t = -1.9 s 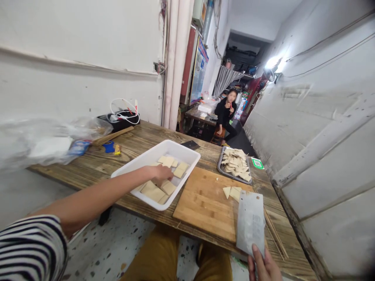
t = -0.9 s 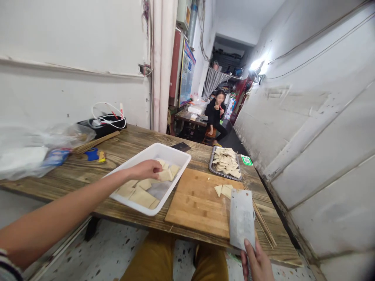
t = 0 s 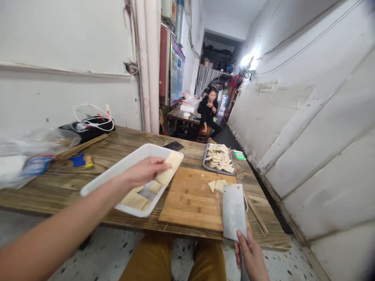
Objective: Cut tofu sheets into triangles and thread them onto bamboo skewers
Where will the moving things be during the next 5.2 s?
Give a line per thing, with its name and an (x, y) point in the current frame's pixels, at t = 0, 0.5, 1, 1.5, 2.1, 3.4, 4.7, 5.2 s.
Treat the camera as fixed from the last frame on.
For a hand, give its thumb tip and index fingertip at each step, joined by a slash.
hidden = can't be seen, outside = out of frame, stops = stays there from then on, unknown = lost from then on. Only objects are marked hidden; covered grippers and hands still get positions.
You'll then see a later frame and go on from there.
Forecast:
steel cleaver: (234, 212) (225, 204) (211, 209) (210, 209) (232, 202) (219, 210) (215, 200) (211, 203)
pale rectangular tofu sheet: (168, 169) (198, 204) (199, 205) (198, 205) (197, 197) (204, 209) stops
left hand: (173, 167)/(174, 168) (199, 206)/(197, 197) (195, 218)/(197, 206) (195, 218)/(197, 209) (193, 196)/(190, 190) (198, 213)/(203, 206) (198, 218)/(207, 211) (195, 223)/(204, 212)
right hand: (236, 231)/(238, 243) (238, 226)/(240, 239) (229, 223)/(231, 229) (227, 224)/(229, 228) (242, 221)/(244, 231) (237, 230)/(239, 234) (235, 213)/(240, 221) (232, 214)/(237, 220)

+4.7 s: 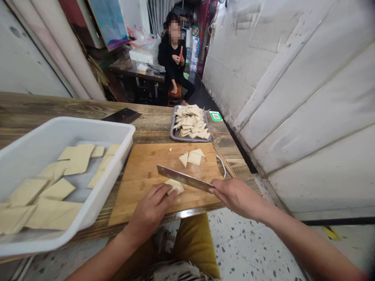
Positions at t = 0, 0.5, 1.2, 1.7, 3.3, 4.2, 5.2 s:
steel cleaver: (186, 180) (182, 185) (181, 184) (181, 184) (194, 154) (196, 177) (203, 175)
pale rectangular tofu sheet: (175, 187) (174, 188) (173, 188) (174, 188) (171, 156) stops
left hand: (169, 203)/(179, 192) (166, 208)/(174, 196) (164, 209)/(174, 196) (165, 209)/(174, 196) (162, 163)/(169, 161) unknown
right hand: (211, 190)/(217, 195) (207, 192)/(214, 195) (208, 190)/(214, 194) (207, 190)/(212, 191) (209, 166)/(209, 169) (214, 194)/(215, 192) (213, 199)/(213, 194)

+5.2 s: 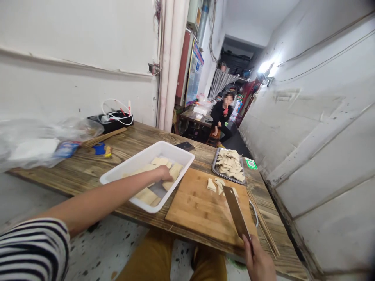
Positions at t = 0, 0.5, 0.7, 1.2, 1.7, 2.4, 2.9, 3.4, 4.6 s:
steel cleaver: (236, 212) (239, 211) (231, 205) (214, 208) (212, 209) (236, 211) (242, 215) hidden (220, 200)
pale rectangular tofu sheet: (169, 182) (197, 182) (203, 206) (204, 208) (205, 208) (202, 208) (207, 200) (208, 200) (202, 205)
left hand: (173, 180)/(168, 179) (197, 177)/(191, 180) (206, 200)/(204, 201) (197, 220)/(200, 214) (198, 221)/(200, 215) (198, 222)/(201, 206) (209, 196)/(209, 196) (209, 204)/(209, 190) (196, 213)/(199, 208)
right hand: (244, 241)/(243, 239) (246, 236)/(245, 243) (244, 232)/(242, 240) (230, 226)/(235, 233) (228, 224)/(232, 229) (247, 236)/(245, 245) (250, 238)/(248, 248) unknown

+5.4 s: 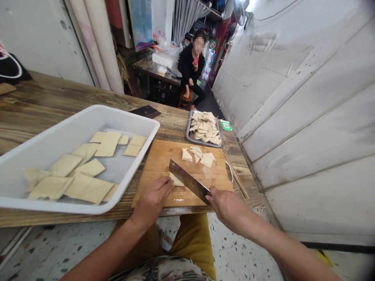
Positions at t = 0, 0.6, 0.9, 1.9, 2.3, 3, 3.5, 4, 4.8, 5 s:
steel cleaver: (190, 181) (190, 181) (189, 182) (212, 163) (214, 170) (201, 180) (202, 179) (203, 179) (207, 176) (197, 180)
pale rectangular tofu sheet: (176, 180) (176, 180) (176, 180) (198, 163) (200, 164) stops
pale rectangular tofu sheet: (135, 146) (135, 146) (135, 146) (135, 146) (135, 146) (140, 141) (139, 142) (138, 142) (180, 180) (176, 188)
left hand: (172, 189)/(175, 183) (172, 190)/(175, 183) (171, 189)/(175, 183) (196, 166)/(197, 166) (153, 168)/(155, 156) (141, 148)/(139, 140) (140, 152)/(134, 143) (141, 147)/(138, 142) (173, 177)/(172, 162) (170, 188)/(167, 175)
right hand: (208, 196)/(212, 201) (209, 196)/(211, 200) (207, 197)/(210, 200) (226, 175)/(226, 177) (229, 187)/(229, 192) (214, 197)/(215, 202) (216, 197)/(217, 202) (218, 196)/(217, 201) (219, 194)/(219, 200) (213, 198)/(214, 203)

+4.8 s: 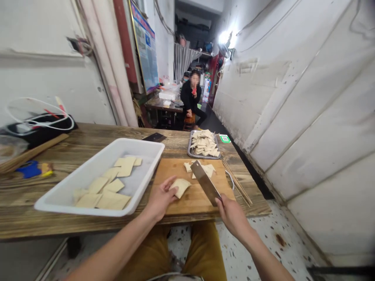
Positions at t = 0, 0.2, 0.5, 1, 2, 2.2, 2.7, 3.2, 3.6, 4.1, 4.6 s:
steel cleaver: (206, 183) (196, 188) (189, 195) (188, 195) (213, 189) (215, 190) (216, 190) (205, 191) (202, 193) (203, 194) (197, 189)
pale rectangular tofu sheet: (180, 187) (178, 195) (180, 195) (180, 196) (182, 193) (184, 188) (184, 190) (187, 194) (187, 194) (187, 194) (183, 193)
left hand: (176, 187)/(175, 175) (174, 198)/(173, 188) (174, 206)/(174, 198) (176, 208)/(174, 202) (178, 208)/(181, 202) (180, 194)/(185, 188) (184, 194)/(189, 183) (186, 202)/(184, 190) (186, 201)/(185, 192) (187, 201)/(185, 191) (181, 206)/(184, 197)
right hand: (218, 199)/(219, 206) (212, 202)/(214, 208) (206, 206)/(210, 210) (205, 205)/(208, 209) (223, 204)/(223, 212) (224, 204)/(224, 212) (226, 206)/(227, 215) (220, 206)/(222, 210) (220, 208)/(223, 212) (220, 209)/(223, 213) (215, 200)/(221, 204)

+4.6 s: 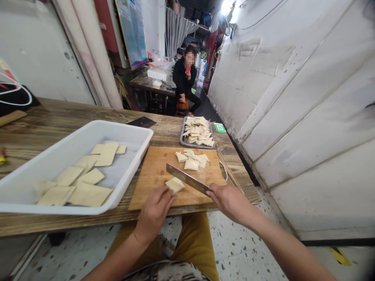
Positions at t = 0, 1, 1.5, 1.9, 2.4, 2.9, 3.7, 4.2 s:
steel cleaver: (189, 180) (184, 181) (183, 181) (182, 183) (192, 168) (205, 168) (206, 175) (206, 174)
pale rectangular tofu sheet: (175, 185) (174, 185) (175, 185) (175, 184) (176, 183) (180, 162) stops
left hand: (172, 198)/(175, 189) (171, 199)/(176, 191) (171, 199)/(176, 192) (171, 199)/(176, 191) (173, 194)/(177, 187) (177, 167)/(181, 169) (122, 155)/(113, 149) (111, 143)/(107, 142)
right hand: (209, 192)/(214, 196) (205, 186)/(211, 189) (205, 186)/(211, 187) (203, 189)/(207, 187) (210, 181)/(213, 183) (217, 182)/(216, 187) (214, 190)/(213, 190) (214, 190)/(213, 190)

